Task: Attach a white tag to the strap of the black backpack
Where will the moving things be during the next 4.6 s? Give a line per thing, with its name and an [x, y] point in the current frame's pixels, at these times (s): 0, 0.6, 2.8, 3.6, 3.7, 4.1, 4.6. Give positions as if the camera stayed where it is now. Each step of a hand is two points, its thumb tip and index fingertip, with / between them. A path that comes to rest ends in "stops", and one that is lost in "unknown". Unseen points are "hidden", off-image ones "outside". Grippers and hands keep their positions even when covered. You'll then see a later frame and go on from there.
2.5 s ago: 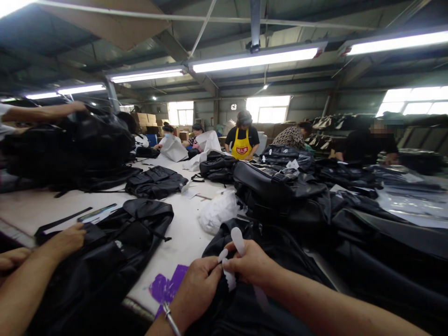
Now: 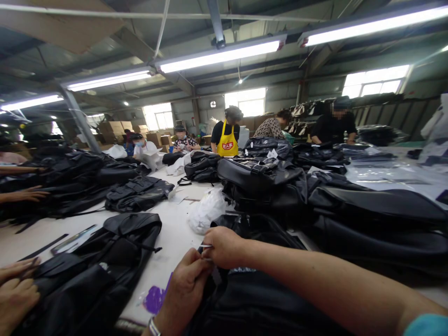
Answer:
black backpack: [255, 289] [254, 288] [329, 279] hidden hidden hidden [277, 241]
white tag strip: [207, 246] [208, 240] hidden hidden hidden hidden [383, 316]
left hand: [209, 266]/[215, 274] [204, 264]/[204, 265] [350, 265]/[337, 286] unknown
right hand: [208, 255]/[210, 259] [201, 248]/[207, 251] unknown

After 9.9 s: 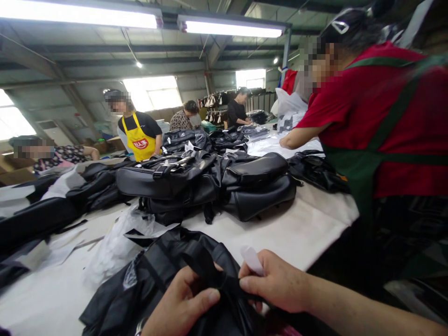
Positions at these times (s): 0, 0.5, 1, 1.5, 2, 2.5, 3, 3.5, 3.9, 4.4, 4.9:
black backpack: [171, 282] [172, 285] [197, 292] [181, 301] [175, 316] [174, 317] [169, 314] [155, 317] [166, 325] [165, 317] [171, 288]
white tag strip: [253, 261] [238, 251] [242, 246] [235, 241] [196, 223] [200, 221] [197, 228] [193, 229] [179, 211] [190, 214] [191, 195]
left hand: [218, 293]/[221, 273] [217, 292]/[221, 273] [213, 284]/[216, 270] [182, 262]/[188, 251] [160, 262]/[169, 248] [142, 249]/[152, 237] [132, 241]/[144, 225] [106, 237]/[124, 218] [110, 228]/[128, 205] [125, 220]/[140, 198] [146, 225]/[149, 224]
right hand: [247, 288]/[247, 297] [231, 281]/[225, 280] [235, 277]/[228, 275] [229, 274]/[223, 272] [181, 265]/[173, 261] [194, 264]/[190, 264] [192, 262]/[192, 265] [186, 263]/[193, 261] [151, 241]/[164, 248] [178, 249]/[188, 245] [167, 213]/[172, 220]

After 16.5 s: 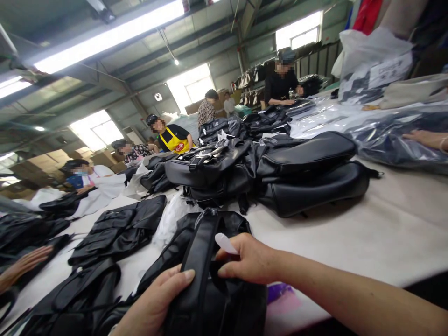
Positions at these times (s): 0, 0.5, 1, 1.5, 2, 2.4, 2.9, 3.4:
black backpack: [203, 278] [200, 285] [202, 294] [202, 291] [201, 289] [199, 290] [199, 288] [201, 285]
white tag strip: [226, 245] [218, 253] [220, 259] [224, 261] [237, 272] [227, 290] stops
left hand: [202, 276]/[204, 273] [196, 267]/[202, 269] [204, 274]/[211, 296] [213, 280]/[218, 292] [210, 281]/[214, 294] [212, 281]/[216, 295] [210, 281]/[213, 296] [214, 278]/[214, 292]
right hand: [223, 273]/[218, 272] [210, 289]/[208, 285] [221, 266]/[229, 277] [222, 272]/[229, 282] [233, 283]/[246, 303] [227, 309]/[254, 327] [242, 293]/[247, 298] [243, 289]/[244, 296]

